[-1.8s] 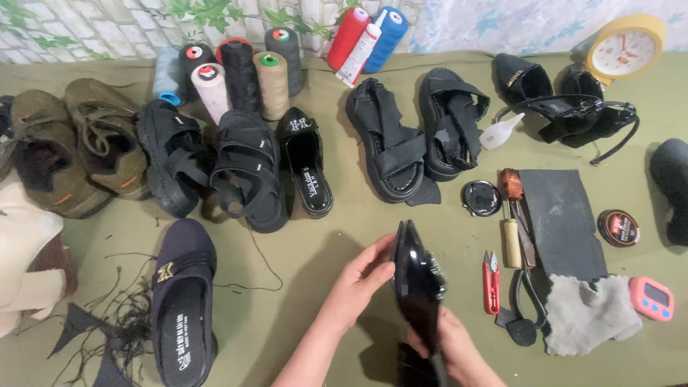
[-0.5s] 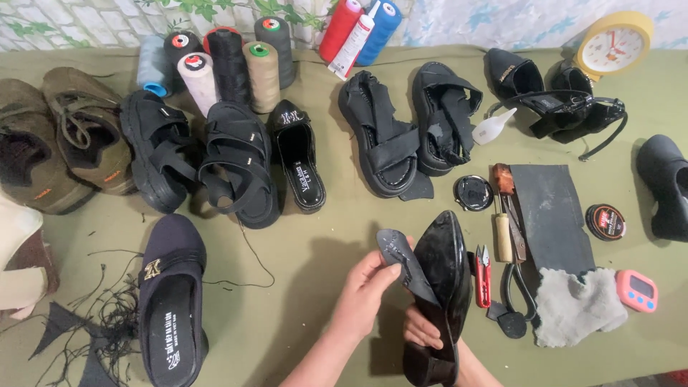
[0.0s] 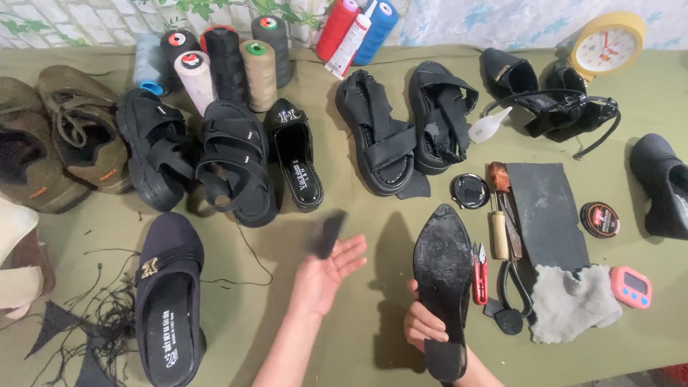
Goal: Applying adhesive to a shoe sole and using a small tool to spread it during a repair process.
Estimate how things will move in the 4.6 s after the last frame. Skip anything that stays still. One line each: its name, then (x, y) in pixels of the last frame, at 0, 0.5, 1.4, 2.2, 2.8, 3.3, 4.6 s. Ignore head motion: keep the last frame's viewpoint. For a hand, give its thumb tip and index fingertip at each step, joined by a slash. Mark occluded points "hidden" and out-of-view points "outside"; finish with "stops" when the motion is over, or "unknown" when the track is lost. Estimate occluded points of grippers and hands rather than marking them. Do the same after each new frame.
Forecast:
black patent pointed-toe heeled mule: (443, 290) (421, 287) (385, 252) (387, 248) (404, 266) (402, 265) (408, 262)
black pointed rubber sole piece: (328, 234) (348, 236) (339, 228) stops
small black rubber heel cap: (444, 361) (425, 344) (418, 306) (424, 299) (431, 321) (433, 319) (404, 283)
left hand: (328, 239)/(342, 249) (337, 243)/(319, 215) (374, 233)/(354, 213) (388, 244)/(360, 214) (402, 248)/(370, 225) (401, 249)/(371, 223) (403, 297)/(397, 272)
right hand: (441, 296)/(416, 286) (416, 286)/(397, 281) (430, 341)/(426, 262) (421, 309)/(421, 271) (422, 347)/(425, 310) (418, 339)/(434, 333) (424, 286)/(411, 257)

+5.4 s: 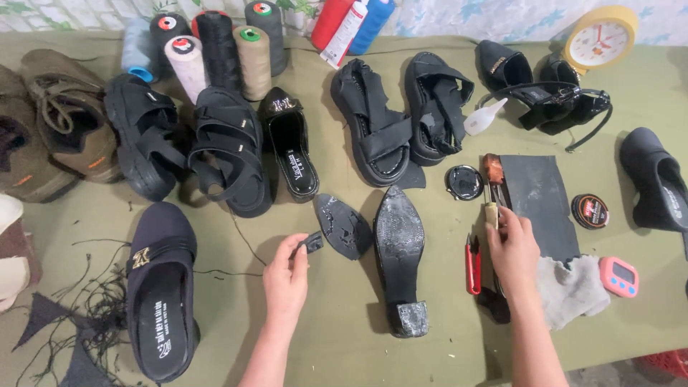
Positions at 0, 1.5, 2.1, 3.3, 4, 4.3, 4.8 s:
wooden-handled awl: (491, 215) (448, 258) (427, 236) (429, 214) (422, 211) (430, 222) (425, 221)
left hand: (301, 250)/(305, 240) (402, 281)/(374, 239) (401, 279)/(379, 235) stops
right hand: (491, 228)/(497, 210) (452, 269)/(447, 251) (425, 245)/(424, 226) (430, 224)/(432, 207) (422, 218)/(422, 205) (432, 231)/(432, 216) (427, 230)/(427, 216)

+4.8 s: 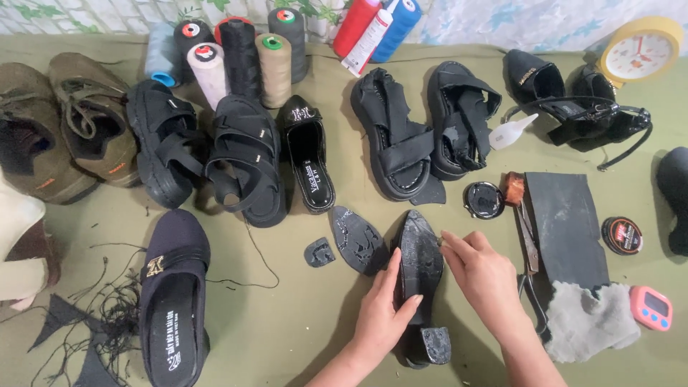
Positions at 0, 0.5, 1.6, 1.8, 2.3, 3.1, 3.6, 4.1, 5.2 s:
black patent pointed-toe heeled mule: (418, 285) (418, 286) (420, 288) (420, 288) (418, 288) (424, 309) (402, 322) (400, 319) (398, 295)
wooden-handled awl: (444, 242) (442, 247) (471, 286) (471, 290) (464, 306) (521, 281) (528, 299) stops
red thread snips: (493, 269) (493, 269) (493, 269) (493, 269) (493, 269) (493, 282) (483, 284) (462, 279) (482, 253)
left hand: (417, 297)/(397, 251) (417, 297)/(397, 250) (419, 298)/(397, 251) (418, 298)/(398, 252) (418, 299)/(398, 252) (422, 312)/(415, 265) (403, 321)/(406, 273) (409, 321)/(404, 271) (405, 293)/(399, 249)
right hand: (445, 250)/(446, 236) (444, 252)/(445, 235) (469, 285)/(468, 265) (466, 289)/(467, 270) (465, 303)/(463, 286) (478, 288)/(498, 271) (497, 286)/(479, 270) (462, 291)/(458, 269) (475, 258)/(477, 237)

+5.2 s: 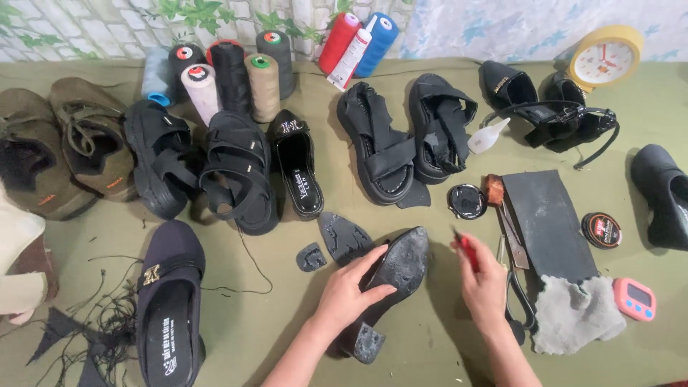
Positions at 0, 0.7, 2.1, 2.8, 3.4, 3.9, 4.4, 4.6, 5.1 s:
red thread snips: (466, 248) (418, 242) (433, 232) (424, 258) (419, 252) (418, 252) (422, 249) (420, 254) (426, 249)
right hand: (460, 253)/(461, 233) (415, 246)/(419, 240) (430, 233)/(434, 231) (430, 249)/(421, 245) (424, 247)/(418, 242) (426, 249)/(421, 240) (431, 248)/(424, 238) (429, 255)/(424, 243) (432, 245)/(424, 232)

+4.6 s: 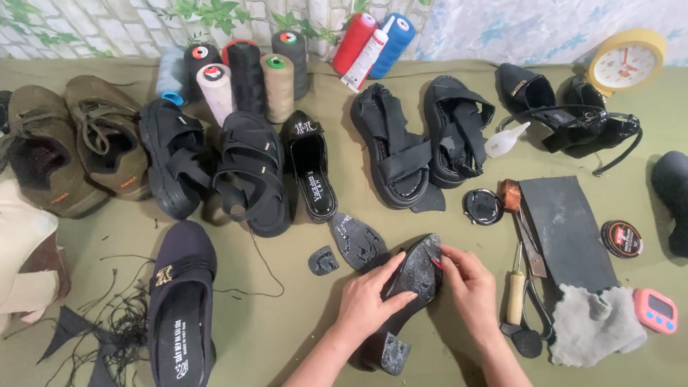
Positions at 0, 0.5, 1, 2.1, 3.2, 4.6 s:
black patent pointed-toe heeled mule: (403, 300) (404, 297) (403, 298) (433, 308) (421, 281) (401, 260)
red thread snips: (437, 261) (443, 256) (445, 246) (477, 262) (459, 250) (479, 252)
left hand: (414, 294)/(402, 253) (413, 290)/(402, 251) (406, 283)/(401, 252) (431, 314)/(410, 262) (412, 298)/(398, 261) (391, 307)/(392, 301)
right hand: (445, 262)/(441, 249) (448, 252)/(440, 238) (450, 255)/(449, 241) (467, 268)/(485, 244) (439, 254)/(451, 233) (487, 248)/(481, 235)

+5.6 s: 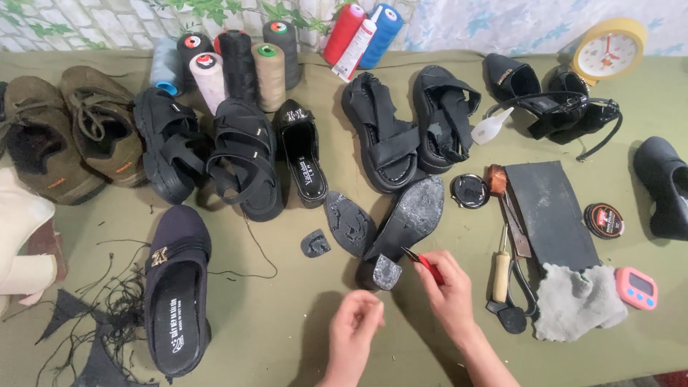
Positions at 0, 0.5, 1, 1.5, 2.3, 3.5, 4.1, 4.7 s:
black patent pointed-toe heeled mule: (403, 230) (417, 225) (419, 223) (421, 222) (423, 222) (422, 224) (433, 227) (428, 226)
red thread snips: (427, 267) (443, 266) (423, 260) (416, 254) (419, 261) (410, 264) (432, 272) (426, 273)
left hand: (379, 307)/(378, 307) (403, 271)/(385, 252) (406, 273)/(388, 244) (408, 271)/(388, 243) (408, 274)/(386, 242) (404, 274)/(385, 241) (402, 280)/(390, 246) (407, 274)/(387, 244)
right hand: (418, 266)/(418, 265) (434, 266)/(434, 261) (418, 260)/(424, 257) (412, 254)/(419, 252) (413, 260)/(420, 257) (413, 274)/(412, 256) (429, 278)/(431, 258) (418, 274)/(422, 256)

